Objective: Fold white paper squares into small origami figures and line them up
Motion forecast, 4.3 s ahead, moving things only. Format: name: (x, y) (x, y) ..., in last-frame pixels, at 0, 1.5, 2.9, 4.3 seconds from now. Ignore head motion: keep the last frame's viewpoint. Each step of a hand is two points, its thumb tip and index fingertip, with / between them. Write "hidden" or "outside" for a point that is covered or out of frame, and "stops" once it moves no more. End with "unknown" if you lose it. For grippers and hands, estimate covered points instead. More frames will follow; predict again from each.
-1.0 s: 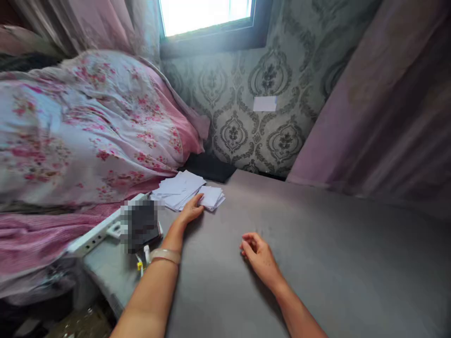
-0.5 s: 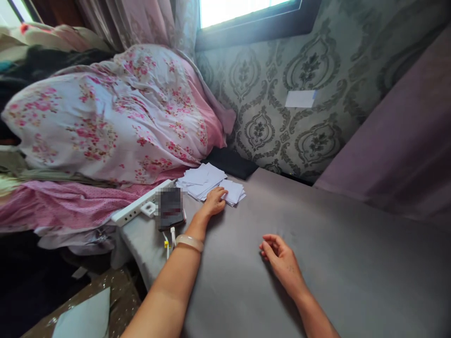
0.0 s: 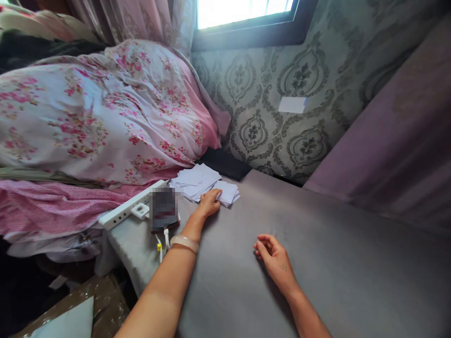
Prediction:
white paper square: (225, 191) (314, 279) (301, 272) (307, 273)
left hand: (217, 202)/(224, 191) (311, 271)/(303, 269) (289, 266)/(284, 271) (307, 285)/(300, 274)
right hand: (258, 241)/(258, 239) (336, 284)/(331, 271) (324, 287)/(319, 290) (323, 294)/(315, 282)

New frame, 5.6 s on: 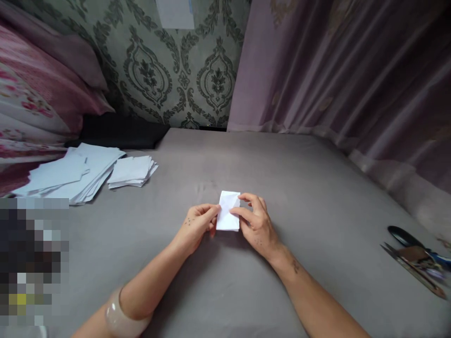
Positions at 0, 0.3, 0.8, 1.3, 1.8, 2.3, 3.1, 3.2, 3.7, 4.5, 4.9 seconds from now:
white paper square: (228, 210) (231, 207) (230, 206) (230, 207) (230, 206) (231, 202) (231, 210) (232, 214) (234, 221) (234, 223) (235, 225)
left hand: (221, 205)/(222, 218) (212, 223)/(226, 214) (223, 209)/(222, 213) (223, 210)/(221, 213) (223, 210)/(225, 212) (225, 205)/(219, 197) (230, 218)/(237, 217) (229, 216)/(237, 216) (231, 216)/(229, 224) (232, 217)/(225, 225) (232, 218)/(226, 226)
right hand: (243, 215)/(230, 213) (237, 217)/(231, 215) (237, 206)/(239, 213) (236, 207)/(240, 213) (235, 207)/(239, 213) (240, 205)/(240, 209) (235, 214)/(232, 213) (237, 211)/(233, 212) (235, 212)/(235, 216) (237, 214)/(239, 220) (237, 214)/(239, 221)

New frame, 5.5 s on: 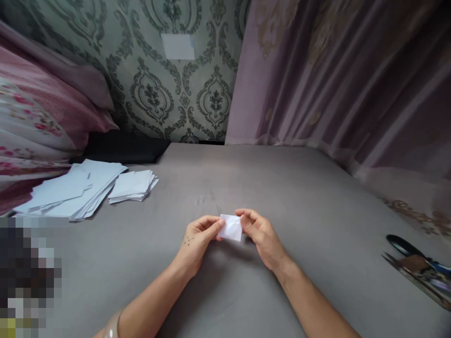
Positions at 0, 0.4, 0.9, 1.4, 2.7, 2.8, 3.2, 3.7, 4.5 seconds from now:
white paper square: (230, 227) (230, 230) (230, 237) (235, 229) (231, 226) stops
left hand: (227, 222)/(226, 224) (225, 224)/(224, 227) (230, 226)/(226, 234) (230, 226)/(223, 236) (220, 229)/(225, 232) (223, 231)/(226, 231) (224, 223)/(223, 228) (224, 223)/(222, 223) (212, 234)/(223, 235)
right hand: (240, 216)/(236, 213) (233, 220)/(231, 232) (231, 224)/(230, 230) (237, 219)/(236, 222) (239, 232)/(232, 233) (239, 233)/(234, 233) (238, 224)/(237, 231) (239, 225)/(241, 228) (251, 235)/(239, 238)

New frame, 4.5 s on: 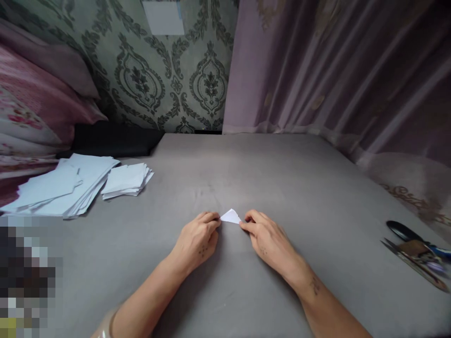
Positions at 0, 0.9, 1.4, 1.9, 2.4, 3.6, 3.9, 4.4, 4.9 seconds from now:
white paper square: (231, 217) (231, 217) (228, 212) (232, 220) (223, 211) (222, 209) (221, 211) (222, 207) (218, 207)
left hand: (211, 228)/(222, 227) (223, 223)/(226, 225) (232, 219)/(226, 205) (231, 229)/(231, 208) (218, 208)/(215, 216) (211, 210)/(205, 198) (210, 214)/(206, 195) (212, 214)/(216, 210) (210, 224)/(213, 206)
right hand: (251, 227)/(238, 230) (240, 219)/(236, 223) (235, 219)/(232, 223) (238, 211)/(235, 223) (254, 200)/(249, 213) (240, 208)/(241, 195) (248, 211)/(241, 207) (235, 213)/(232, 209) (236, 216)/(230, 207)

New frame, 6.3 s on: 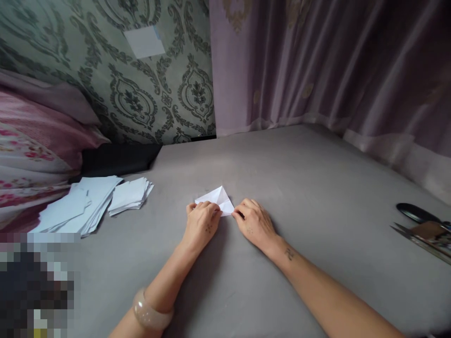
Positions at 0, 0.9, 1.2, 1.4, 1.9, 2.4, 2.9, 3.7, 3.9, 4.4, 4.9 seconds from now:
left hand: (219, 212)/(220, 214) (220, 210)/(220, 210) (220, 210)/(220, 211) (220, 210)/(220, 211) (214, 214)/(213, 214) (207, 211)/(214, 212) (212, 208)/(219, 195) (221, 214)/(225, 216) (221, 214)/(226, 217) stops
right hand: (235, 213)/(234, 215) (237, 211)/(237, 213) (244, 210)/(237, 209) (235, 218)/(223, 220) (227, 225)/(224, 219) (227, 226)/(223, 219) (227, 226)/(223, 216) (243, 214)/(233, 210) (242, 212)/(235, 208) (236, 215)/(230, 213) (238, 213)/(233, 216)

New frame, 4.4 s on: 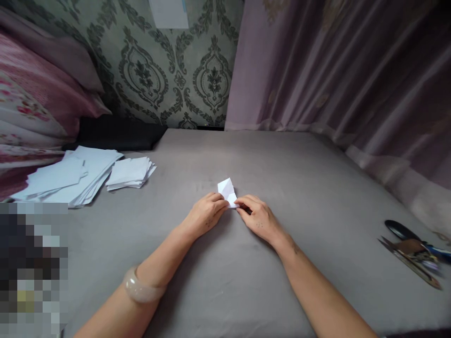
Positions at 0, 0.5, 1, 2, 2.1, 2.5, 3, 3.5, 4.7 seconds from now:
left hand: (227, 207)/(231, 208) (228, 206)/(231, 209) (224, 207)/(233, 208) (210, 210)/(222, 215) (211, 209)/(223, 212) (213, 209)/(224, 210) (220, 206)/(218, 200) (215, 206)/(219, 210) (223, 204)/(220, 207)
right hand: (240, 208)/(234, 205) (241, 207)/(236, 209) (241, 210)/(236, 211) (225, 205)/(229, 203) (224, 205)/(229, 203) (234, 208)/(232, 203) (230, 201)/(229, 200) (232, 208)/(227, 207) (246, 210)/(241, 212)

